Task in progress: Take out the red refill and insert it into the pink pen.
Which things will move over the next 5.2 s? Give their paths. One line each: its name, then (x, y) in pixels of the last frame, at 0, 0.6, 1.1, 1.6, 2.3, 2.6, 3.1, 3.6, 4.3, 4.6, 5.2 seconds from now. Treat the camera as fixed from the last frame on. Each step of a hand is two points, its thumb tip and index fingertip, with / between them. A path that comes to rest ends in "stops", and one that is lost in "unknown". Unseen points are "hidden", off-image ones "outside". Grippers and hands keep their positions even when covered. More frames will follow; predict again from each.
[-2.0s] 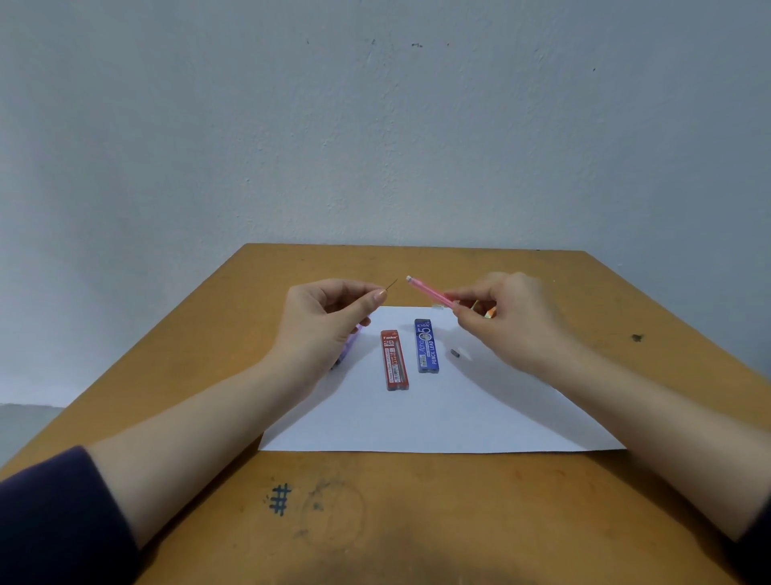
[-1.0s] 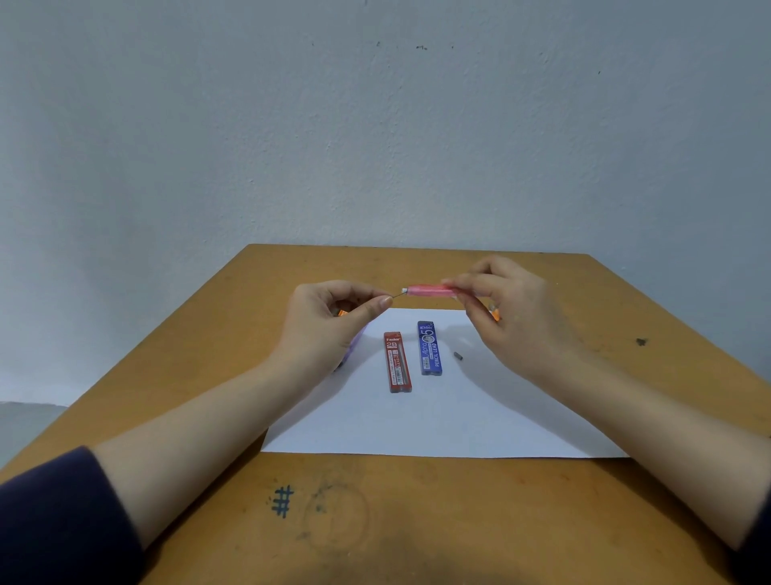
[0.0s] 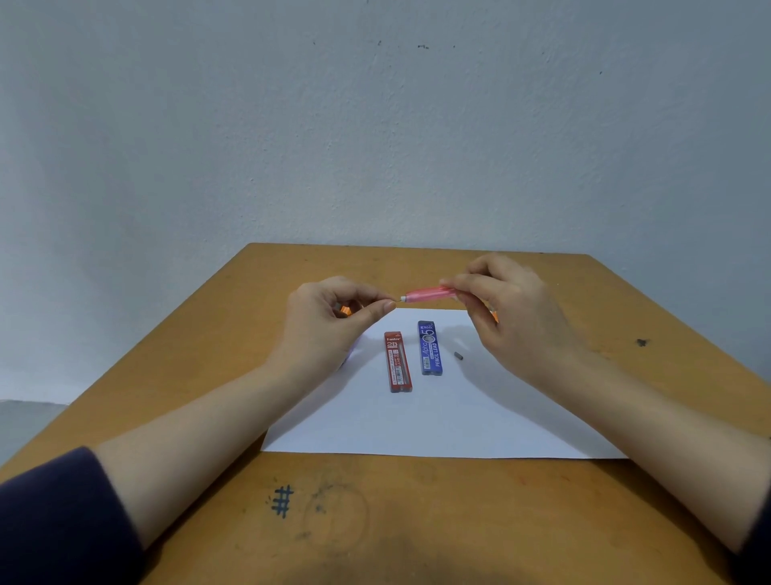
pink mechanical pencil: (446, 291) (443, 294) (444, 297) (432, 309) (422, 314) (423, 324) (422, 325) (423, 327) (388, 320) (372, 316) (374, 284)
thin red lead refill: (393, 300) (392, 302) (384, 291) (376, 280) hidden hidden hidden hidden hidden hidden hidden
left hand: (391, 304)/(396, 297) (395, 308)/(396, 301) (398, 307)/(381, 253) (390, 294)/(347, 221) (388, 293)/(388, 254) (393, 291)/(386, 248) (385, 286)/(380, 271) (385, 286)/(380, 265) (385, 280)/(383, 233) (368, 272)/(364, 226) (383, 287)/(383, 248)
right hand: (465, 289)/(446, 278) (464, 292)/(443, 280) (458, 297)/(440, 284) (437, 310)/(416, 295) (425, 317)/(408, 300) (417, 321)/(403, 299) (418, 322)/(404, 301) (420, 323)/(404, 302) (434, 308)/(419, 297) (467, 300)/(443, 292) (449, 354)/(445, 348)

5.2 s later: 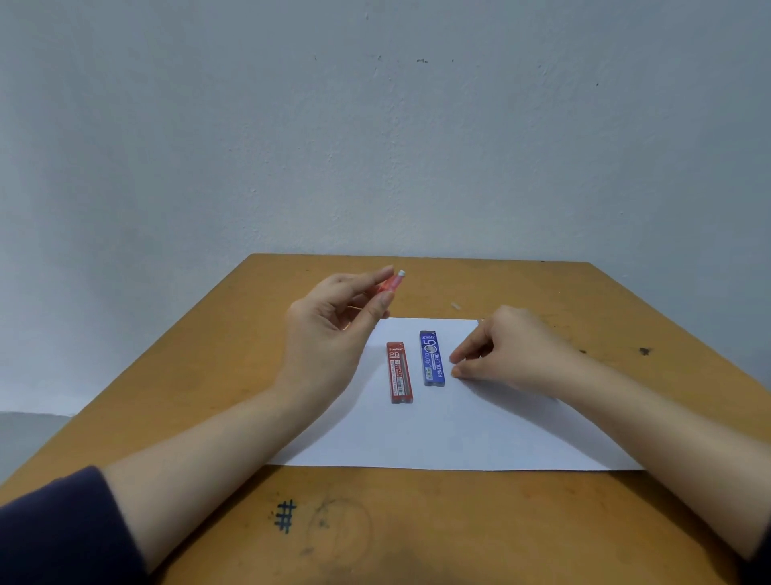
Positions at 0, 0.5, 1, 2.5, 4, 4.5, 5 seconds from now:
pink mechanical pencil: (376, 296) (382, 300) (392, 315) (399, 342) (402, 334) (396, 333) (395, 334)
small eraser plug: (457, 365) (455, 354) (443, 325) (437, 333) (438, 325) (430, 321) (427, 322)
left hand: (385, 299)/(385, 260) (394, 304)/(396, 269) (409, 317)/(415, 288) (419, 348)/(430, 329) (427, 331)/(434, 312) (422, 329)/(426, 307) (418, 331)/(425, 306)
right hand: (451, 364)/(448, 358) (456, 350)/(449, 351) (445, 330)/(439, 321) (439, 341)/(434, 330) (481, 298)/(465, 292) (455, 297)/(456, 301) (466, 304)/(467, 307)

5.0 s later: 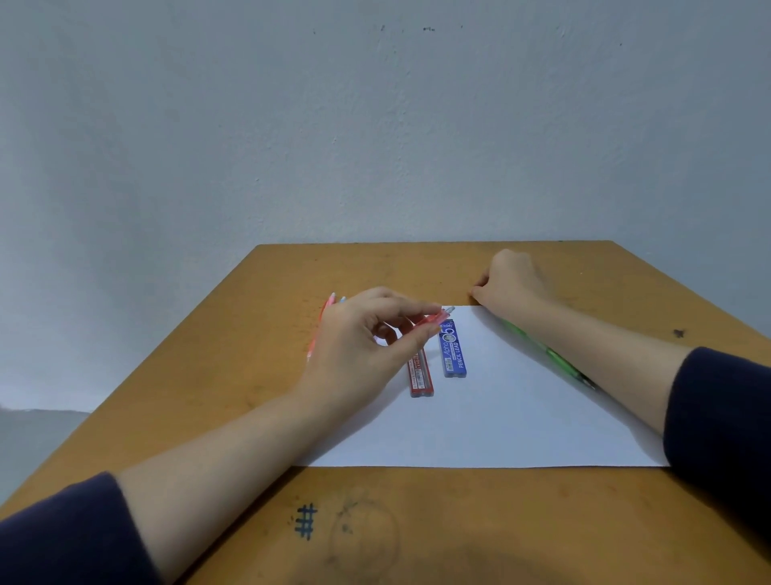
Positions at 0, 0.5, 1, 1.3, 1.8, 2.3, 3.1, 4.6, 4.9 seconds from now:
pink mechanical pencil: (412, 323) (406, 318) (404, 318) (409, 325) (420, 331) (422, 335) (454, 322) (471, 291) (471, 290)
clear pencil cap: (472, 293) (449, 277) (478, 297) (475, 306) (467, 315) (459, 324) hidden hidden hidden
left hand: (437, 320)/(443, 292) (435, 315)/(441, 304) (430, 320)/(438, 299) (435, 326)/(443, 310) (444, 330)/(452, 315) (448, 336)/(453, 322) (437, 343)/(449, 330) (428, 297)/(517, 368) (429, 298)/(521, 370)
right hand: (482, 288)/(483, 291) (449, 277)/(447, 274) (482, 300)/(480, 291) (477, 310)/(474, 298) (473, 313)/(463, 297) (466, 321)/(452, 309) (496, 277)/(487, 274) (485, 247)/(492, 238) (485, 247)/(490, 235)

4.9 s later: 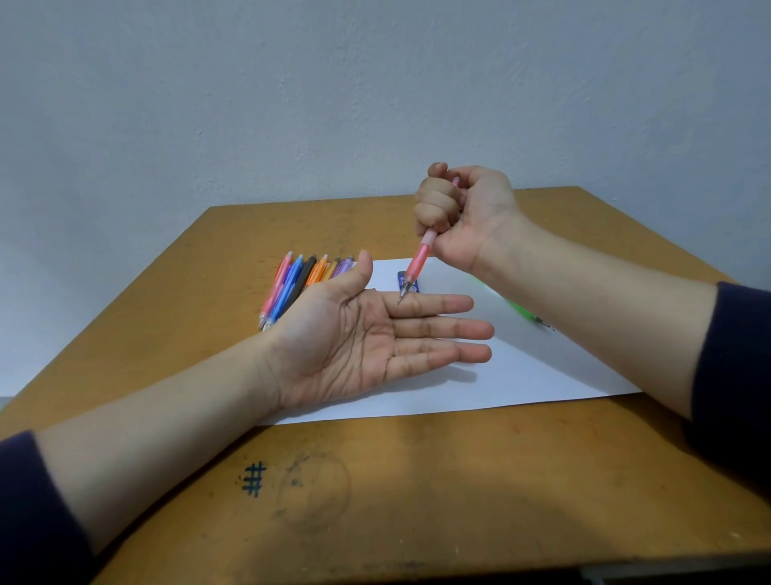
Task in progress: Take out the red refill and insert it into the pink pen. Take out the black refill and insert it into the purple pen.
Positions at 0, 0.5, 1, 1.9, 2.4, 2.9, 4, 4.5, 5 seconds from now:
pink mechanical pencil: (429, 238) (430, 241) (387, 223) (488, 278) (502, 280) hidden hidden hidden hidden
clear pencil cap: hidden hidden (389, 157) (448, 246) hidden hidden hidden hidden hidden
purple mechanical pencil: (342, 269) (342, 269) (342, 269) (342, 269) (342, 269) (333, 281) (360, 248) (359, 245) (348, 243)
translucent purple pencil cap: hidden hidden hidden hidden hidden hidden (413, 199) (426, 218) (431, 256)
left hand: (381, 246)/(477, 315) (399, 265)/(456, 296) (386, 270)/(411, 271) (392, 310)/(383, 267) (394, 310)/(383, 266) (338, 276)/(330, 275) (362, 256)/(355, 253) (347, 249)/(350, 239) (337, 245)/(343, 234)
right hand: (442, 189)/(445, 176) (433, 174)/(438, 172) (383, 203)/(367, 201) (469, 280)/(456, 252) (492, 279)/(478, 256) (424, 264)/(408, 240) (428, 237)/(417, 198) (437, 218)/(420, 200) (449, 248)/(423, 243)

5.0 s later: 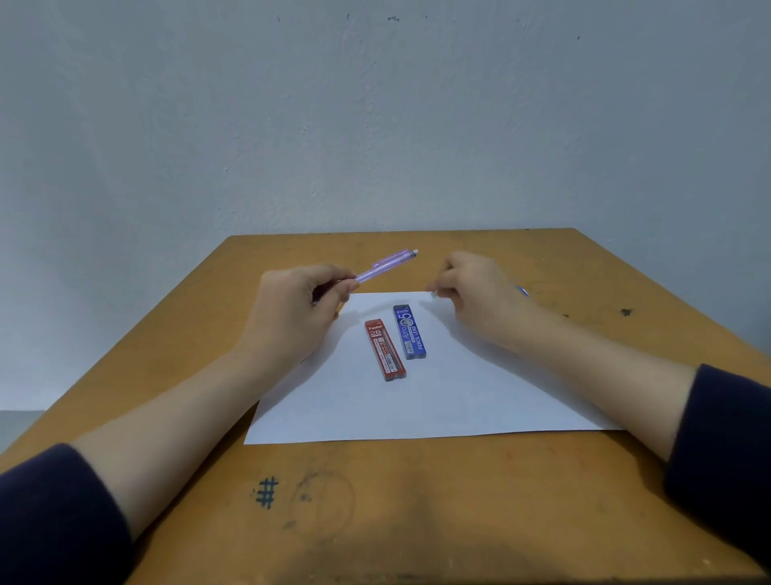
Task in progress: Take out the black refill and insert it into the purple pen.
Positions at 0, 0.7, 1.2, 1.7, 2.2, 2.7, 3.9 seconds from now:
purple mechanical pencil: (360, 279) (358, 277) (359, 280) (368, 287) (395, 295) (456, 341) (452, 348)
translucent purple pencil cap: (434, 291) (425, 313) stops
left hand: (349, 279)/(354, 269) (345, 276)/(352, 270) (346, 279)/(353, 272) (353, 288)/(361, 278) (392, 300)/(390, 300) (415, 369)/(396, 285) (411, 374)/(383, 307)
right hand: (450, 283)/(426, 278) (434, 305)/(408, 299) (442, 268)/(425, 255) (435, 263)/(426, 261) (425, 258)/(425, 252) (435, 293)/(427, 291) (399, 316)/(393, 282)

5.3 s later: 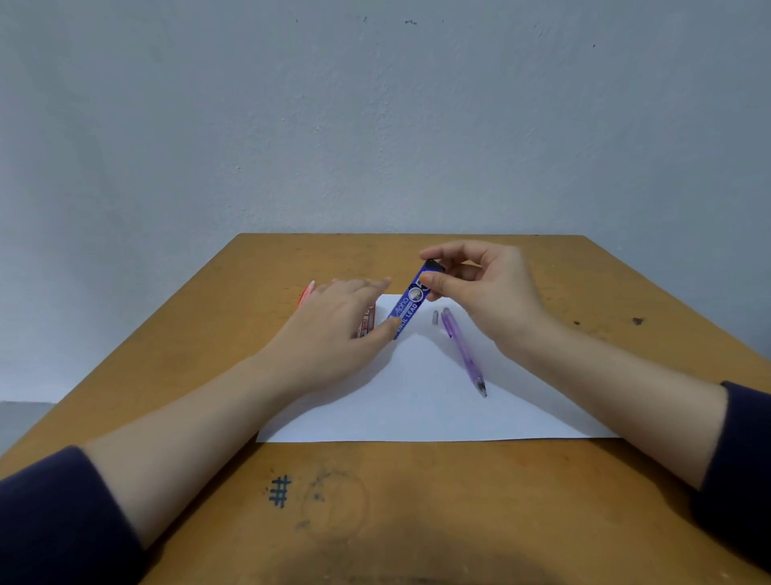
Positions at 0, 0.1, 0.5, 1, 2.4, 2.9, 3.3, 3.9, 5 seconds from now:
blue lead refill case: (413, 298) (408, 293) (391, 283) (397, 288) (428, 274) (425, 273) (425, 277) stops
left hand: (402, 316)/(393, 275) (403, 314)/(396, 275) (384, 302)/(389, 268) (388, 303)/(395, 290) (351, 265)/(421, 311) (346, 267)/(418, 314) (345, 270)/(417, 314) (399, 314)/(414, 321) (374, 280)/(373, 278)
right hand: (423, 280)/(421, 258) (422, 276)/(424, 257) (412, 281)/(416, 249) (431, 266)/(419, 250) (434, 268)/(405, 245) (437, 264)/(409, 224) (439, 268)/(406, 246) (431, 278)/(406, 260) (421, 285)/(411, 255)

